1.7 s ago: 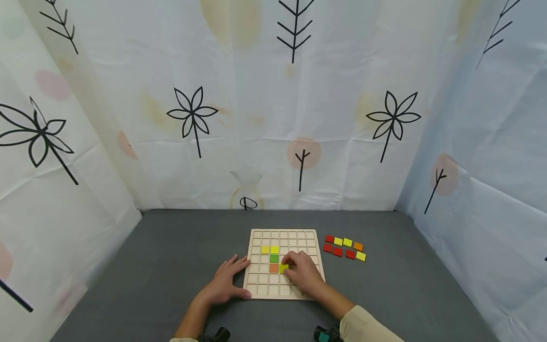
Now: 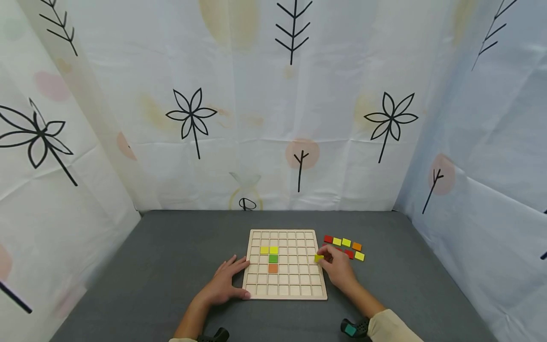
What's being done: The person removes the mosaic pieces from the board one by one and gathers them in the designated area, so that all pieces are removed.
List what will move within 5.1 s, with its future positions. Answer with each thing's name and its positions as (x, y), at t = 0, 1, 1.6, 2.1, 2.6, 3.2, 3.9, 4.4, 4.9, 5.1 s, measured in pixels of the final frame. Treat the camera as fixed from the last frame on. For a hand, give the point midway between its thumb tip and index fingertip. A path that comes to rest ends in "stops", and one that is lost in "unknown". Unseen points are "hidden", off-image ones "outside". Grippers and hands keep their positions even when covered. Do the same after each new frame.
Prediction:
right hand: (317, 259) (326, 259) (322, 254) (308, 247) (289, 247) (274, 251) stops

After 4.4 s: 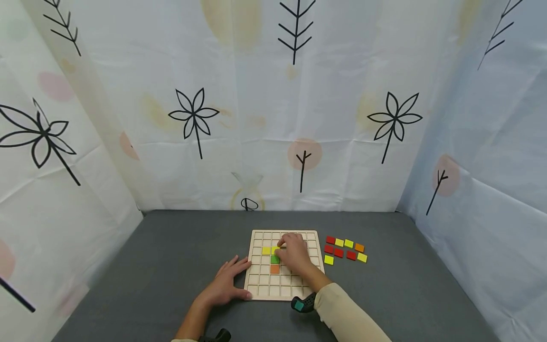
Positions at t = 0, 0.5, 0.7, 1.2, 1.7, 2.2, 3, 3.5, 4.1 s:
yellow mosaic tile: (275, 251) (275, 251) (274, 251) (282, 251) (295, 252) (314, 255) (333, 260) (339, 263) (339, 262)
right hand: (275, 250) (274, 251) (274, 251) (281, 251) (296, 253) (315, 257) (333, 261) (339, 264) (341, 263)

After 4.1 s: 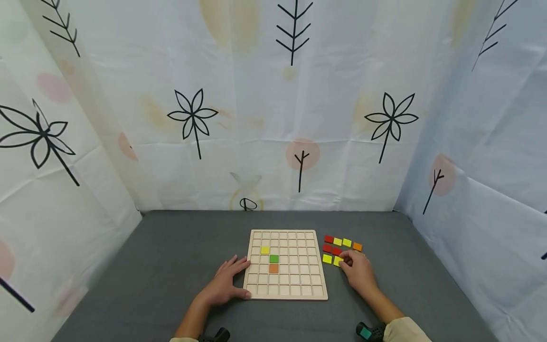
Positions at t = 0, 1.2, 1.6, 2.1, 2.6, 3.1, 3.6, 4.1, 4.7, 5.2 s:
right hand: (339, 262) (322, 251) (308, 250) (291, 253) (277, 257) stops

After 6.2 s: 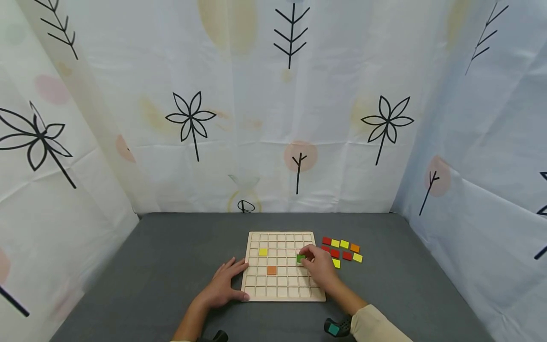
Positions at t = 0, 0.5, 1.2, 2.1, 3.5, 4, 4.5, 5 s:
green mosaic tile: (300, 258) (319, 259) (337, 263) (346, 265) stops
right hand: (299, 259) (318, 260) (337, 265) (347, 266) (310, 255) (292, 260) (277, 268) (271, 273)

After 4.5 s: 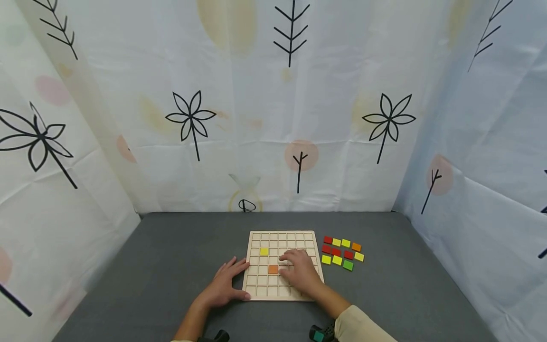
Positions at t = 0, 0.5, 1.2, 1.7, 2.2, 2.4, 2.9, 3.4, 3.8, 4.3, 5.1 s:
light orange mosaic tile: (273, 270) (273, 270) (273, 270) (273, 269) (278, 267) (284, 264) (305, 260) (326, 261) (342, 264) (358, 267) (361, 269)
right hand: (278, 267) (273, 272) (273, 273) (270, 271) (277, 269) (282, 266) (303, 261) (324, 263) (340, 265) (356, 269) (361, 271)

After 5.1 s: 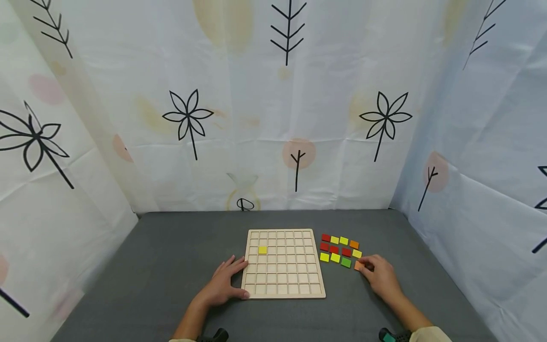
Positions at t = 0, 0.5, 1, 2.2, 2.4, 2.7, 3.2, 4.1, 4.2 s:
right hand: (359, 268) (356, 261) (334, 245) (287, 241) (281, 243) (271, 247) (262, 252) stops

